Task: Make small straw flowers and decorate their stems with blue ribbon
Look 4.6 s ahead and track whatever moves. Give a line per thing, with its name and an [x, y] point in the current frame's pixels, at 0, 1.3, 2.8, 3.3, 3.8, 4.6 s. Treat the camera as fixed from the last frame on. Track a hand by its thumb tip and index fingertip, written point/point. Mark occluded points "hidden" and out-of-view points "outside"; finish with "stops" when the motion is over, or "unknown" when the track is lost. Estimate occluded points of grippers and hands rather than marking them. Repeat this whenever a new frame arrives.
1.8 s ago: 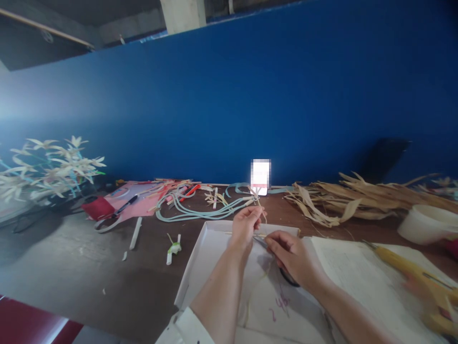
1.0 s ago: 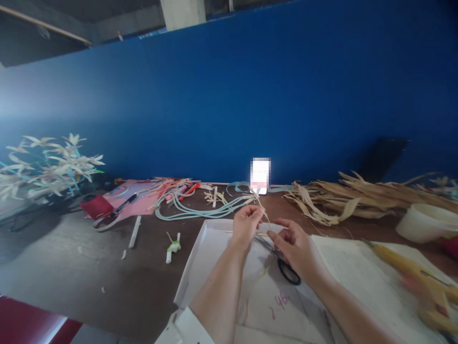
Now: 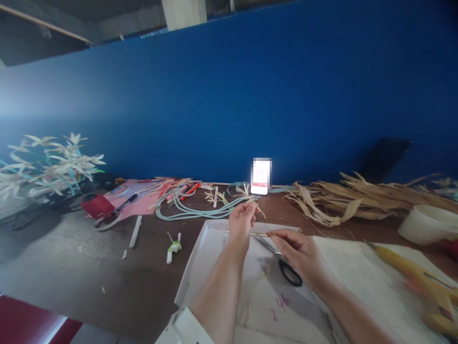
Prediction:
left hand: [256, 203]/[257, 208] [263, 205]/[268, 211] [262, 206]/[266, 212] [262, 205]/[266, 211] [262, 206]/[267, 211] [267, 208]/[269, 212]
right hand: [275, 237]/[268, 235] [279, 231]/[273, 228] [280, 233]/[274, 229] [279, 234]/[274, 229] [279, 233]/[274, 229] [279, 231]/[275, 236]

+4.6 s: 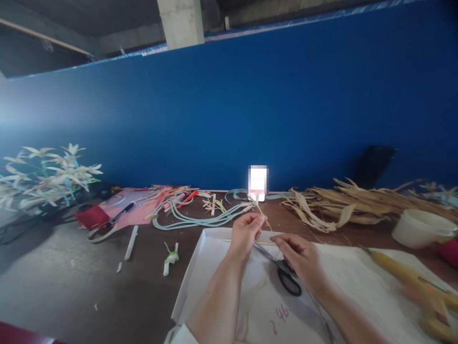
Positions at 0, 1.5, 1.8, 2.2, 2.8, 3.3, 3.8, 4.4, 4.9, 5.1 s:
left hand: [263, 215]/[266, 220] [266, 220]/[265, 226] [266, 220]/[264, 227] [267, 221]/[266, 226] stops
right hand: [276, 239]/[273, 243] [276, 235]/[269, 232] [277, 235]/[269, 233] [276, 236]/[270, 236] [275, 236]/[274, 241] [274, 237]/[272, 243] [275, 237]/[272, 241] [277, 237]/[273, 240] stops

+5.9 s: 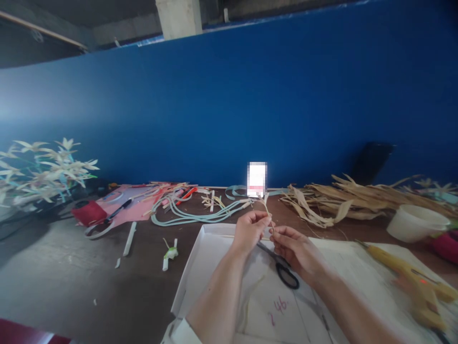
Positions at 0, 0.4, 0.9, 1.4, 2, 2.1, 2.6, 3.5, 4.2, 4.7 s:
left hand: [271, 216]/[271, 217] [267, 214]/[270, 216] [266, 213]/[270, 213] [266, 213]/[266, 216] [266, 213]/[266, 219] [266, 213]/[266, 220] [266, 212]/[266, 220] [266, 214]/[263, 224] [266, 213]/[272, 218] [278, 224]/[278, 223]

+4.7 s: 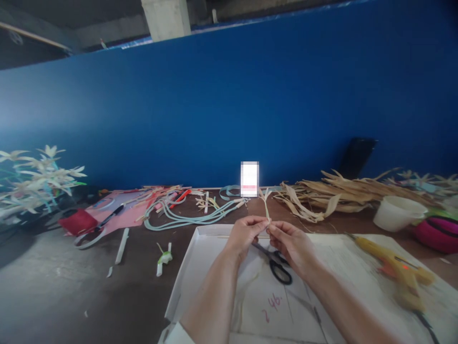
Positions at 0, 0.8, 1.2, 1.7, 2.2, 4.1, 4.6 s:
small straw flower with thin stem: [266, 207] [264, 205] [260, 204] [256, 202] [256, 201] [267, 187] [257, 189]
yellow hot glue gun: [397, 266] [397, 266] [397, 266] [397, 266] [397, 266] hidden [304, 186]
left hand: [269, 222]/[269, 221] [269, 221]/[268, 221] [264, 215]/[263, 216] [262, 213]/[260, 215] [263, 213]/[261, 214] [273, 202]/[272, 203] [261, 200]/[261, 200]
right hand: [270, 226]/[269, 227] [270, 225]/[271, 226] [274, 222]/[273, 221] [306, 209]/[305, 206] unknown

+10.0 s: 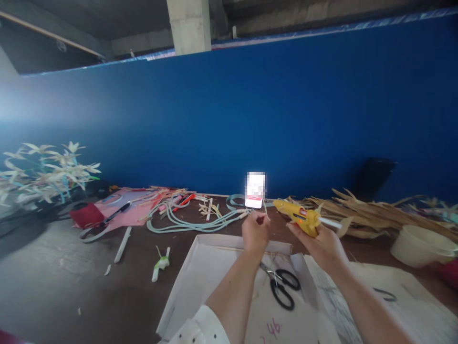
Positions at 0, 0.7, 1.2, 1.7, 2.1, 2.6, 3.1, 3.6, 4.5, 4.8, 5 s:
small straw flower with thin stem: [263, 203] [264, 202] [264, 202] [267, 200] [274, 191] [275, 201] [282, 201] stops
yellow hot glue gun: [301, 215] [387, 257] [402, 294] [395, 294] stops
left hand: [266, 218]/[267, 217] [265, 218]/[267, 217] [266, 219]/[267, 217] [270, 218]/[271, 217] [278, 209]/[277, 210] [278, 218]/[278, 219] [285, 220]/[284, 221] stops
right hand: [292, 225]/[295, 227] [377, 254]/[378, 263] [390, 288]/[401, 294] unknown

